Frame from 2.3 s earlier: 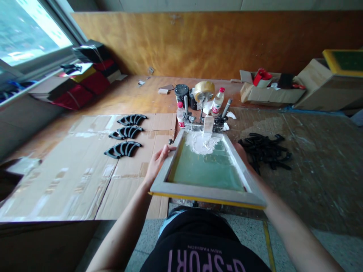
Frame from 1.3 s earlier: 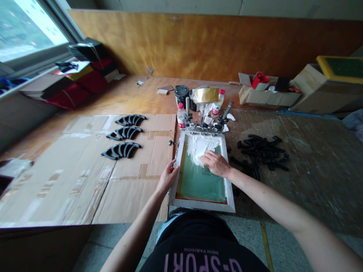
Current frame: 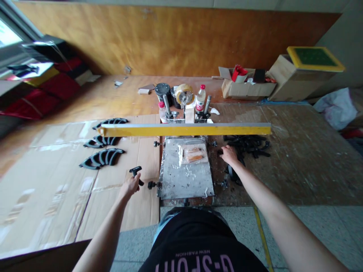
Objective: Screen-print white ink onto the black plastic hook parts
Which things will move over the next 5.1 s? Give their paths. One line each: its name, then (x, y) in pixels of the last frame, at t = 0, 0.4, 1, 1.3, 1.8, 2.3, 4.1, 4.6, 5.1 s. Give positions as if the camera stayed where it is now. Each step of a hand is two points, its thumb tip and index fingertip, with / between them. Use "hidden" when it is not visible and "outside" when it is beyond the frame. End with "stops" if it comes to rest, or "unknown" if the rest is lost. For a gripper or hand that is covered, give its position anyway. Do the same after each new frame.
screen-printing frame with green mesh: (185, 130) (185, 130) (186, 169) (187, 169) (188, 168) (189, 165) (191, 168) stops
small wooden squeegee: (189, 116) (189, 116) (189, 116) (186, 136) (184, 152) (191, 125) (191, 125) (187, 153) (188, 154)
black plastic hook: (221, 152) (199, 149) hidden hidden hidden hidden (129, 185) stops
right hand: (222, 154)/(220, 150) (204, 151)/(200, 148) unknown

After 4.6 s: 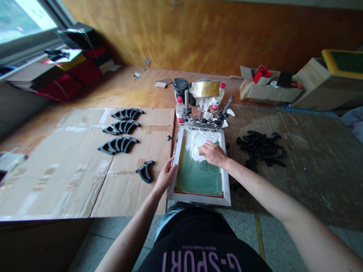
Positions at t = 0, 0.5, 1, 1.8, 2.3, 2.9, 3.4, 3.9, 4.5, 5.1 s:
screen-printing frame with green mesh: (200, 165) (201, 165) (223, 131) (204, 128) (217, 126) (201, 166) (200, 165) (205, 157) (225, 130) (225, 130)
small wooden squeegee: (201, 151) (204, 153) (212, 115) (212, 115) (212, 115) (212, 115) (203, 157) (207, 132) (216, 119) (216, 119)
black plastic hook: hidden hidden (204, 153) (134, 179) stops
black plastic hook: hidden hidden hidden (252, 167) (202, 151) hidden hidden hidden (203, 152) (130, 177)
left hand: (176, 165)/(174, 159) (176, 164)/(173, 158) (161, 124)/(174, 126) (138, 180)/(139, 191) (158, 116)/(169, 127) (177, 163)/(176, 156) (177, 164)/(175, 158) unknown

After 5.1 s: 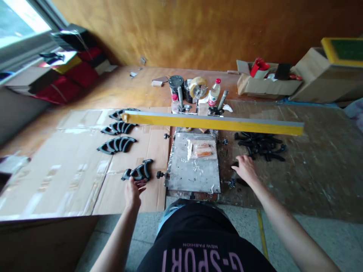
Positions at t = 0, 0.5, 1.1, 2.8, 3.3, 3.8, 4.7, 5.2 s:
screen-printing frame with green mesh: (211, 122) (211, 122) (200, 157) (212, 130) (185, 115) stops
black plastic hook: (146, 168) (146, 168) (146, 168) (146, 168) (146, 168) (145, 166) (142, 169) (124, 166)
black plastic hook: (140, 171) (140, 171) (140, 171) (140, 171) (140, 171) (140, 171) (134, 170) (117, 164)
black plastic hook: (134, 174) (134, 174) (134, 174) (134, 174) (134, 174) (134, 174) (128, 173) (110, 165)
black plastic hook: (128, 176) (132, 179) (125, 183) (125, 183) (125, 183) (125, 183) (120, 177) (102, 168)
black plastic hook: (236, 165) (203, 149) hidden (198, 150) (160, 176) (123, 193) (114, 183) (94, 173)
left hand: (135, 178)/(142, 179) (138, 171)/(136, 180) (157, 143)/(169, 143) (153, 122)/(165, 124) (155, 170)/(165, 174) (126, 190)/(136, 200) (146, 175)/(137, 174) (125, 171)/(114, 166)
right hand: (233, 166)/(235, 161) (207, 152)/(203, 149) unknown

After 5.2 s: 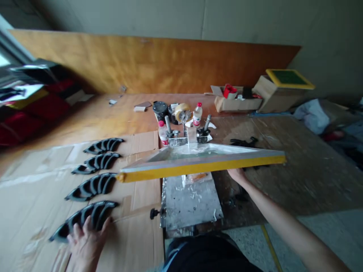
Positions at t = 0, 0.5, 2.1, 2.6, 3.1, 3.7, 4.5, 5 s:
screen-printing frame with green mesh: (199, 157) (199, 157) (199, 183) (194, 187) (195, 188) (206, 149) (181, 148) (197, 142)
small wooden squeegee: (192, 136) (192, 136) (192, 136) (191, 165) (195, 179) (193, 136) stops
black plastic hook: hidden hidden hidden hidden hidden (194, 171) (174, 196) (143, 233)
black plastic hook: hidden hidden hidden hidden hidden hidden (235, 166) (193, 171)
left hand: (107, 219)/(90, 216) (143, 233)/(129, 220) (152, 181)/(163, 180) (168, 195)/(165, 187) (168, 196)/(165, 188) (145, 162)/(157, 155) unknown
right hand: (224, 163)/(221, 163) (236, 141)/(237, 137) (218, 155)/(217, 153) (194, 166)/(193, 167) (196, 178)/(192, 180) (208, 159)/(207, 153) (239, 171)/(236, 170) (195, 176)/(191, 175)

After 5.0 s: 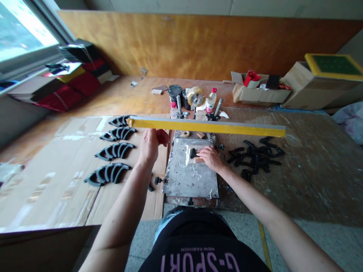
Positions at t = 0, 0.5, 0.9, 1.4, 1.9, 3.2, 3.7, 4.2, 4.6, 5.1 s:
screen-printing frame with green mesh: (205, 127) (196, 167) (196, 168) (197, 168) (213, 124) (205, 127) (207, 140) (200, 161) (196, 167) (196, 167)
small wooden squeegee: (201, 116) (201, 116) (194, 156) (193, 147) (197, 117) (197, 117) (197, 117) (197, 117) (191, 141) (191, 157)
black plastic hook: (197, 153) hidden hidden hidden (139, 185) stops
left hand: (152, 122)/(167, 132) (170, 166)/(169, 160) (171, 168)/(170, 163) (170, 167)/(168, 160) (152, 125)/(166, 127) (148, 132)/(156, 138) (152, 127)/(164, 133) (160, 153)/(168, 154) (171, 168)/(170, 162) (171, 167)/(169, 162)
right hand: (198, 157)/(195, 156) (211, 134)/(212, 124) (201, 156)/(198, 158) (196, 151)/(192, 147) (212, 147)/(211, 141) (192, 154)/(191, 154) (197, 152)/(194, 150) (221, 136)/(219, 131) (197, 144)/(196, 144) (199, 157)/(195, 158)

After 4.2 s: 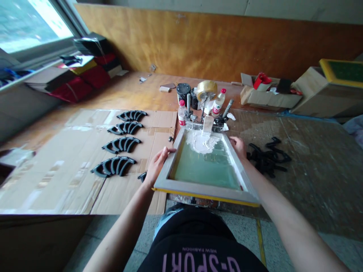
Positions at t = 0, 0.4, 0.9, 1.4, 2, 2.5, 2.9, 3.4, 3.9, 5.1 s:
screen-printing frame with green mesh: (205, 161) (200, 166) (200, 167) (211, 149) (203, 127) (203, 127) (203, 127) (203, 165) (199, 166) (221, 127)
small wooden squeegee: (208, 125) (205, 140) (205, 156) (221, 119) (221, 119) (221, 119) (221, 119) (221, 119) (205, 145) (209, 115)
black plastic hook: hidden hidden hidden hidden (188, 166) (171, 174) (145, 186) stops
black plastic hook: hidden hidden hidden hidden (249, 161) (244, 158) (206, 153) hidden hidden (204, 153)
left hand: (170, 150)/(176, 151) (177, 165)/(175, 159) (177, 164)/(174, 159) (162, 133)/(172, 133) (189, 168)/(194, 171) unknown
right hand: (229, 137)/(227, 132) (204, 143)/(203, 143) (205, 157)/(201, 157) (233, 125)/(232, 123) (196, 170)/(194, 169) (242, 159)/(246, 160) (208, 156)/(206, 154) unknown

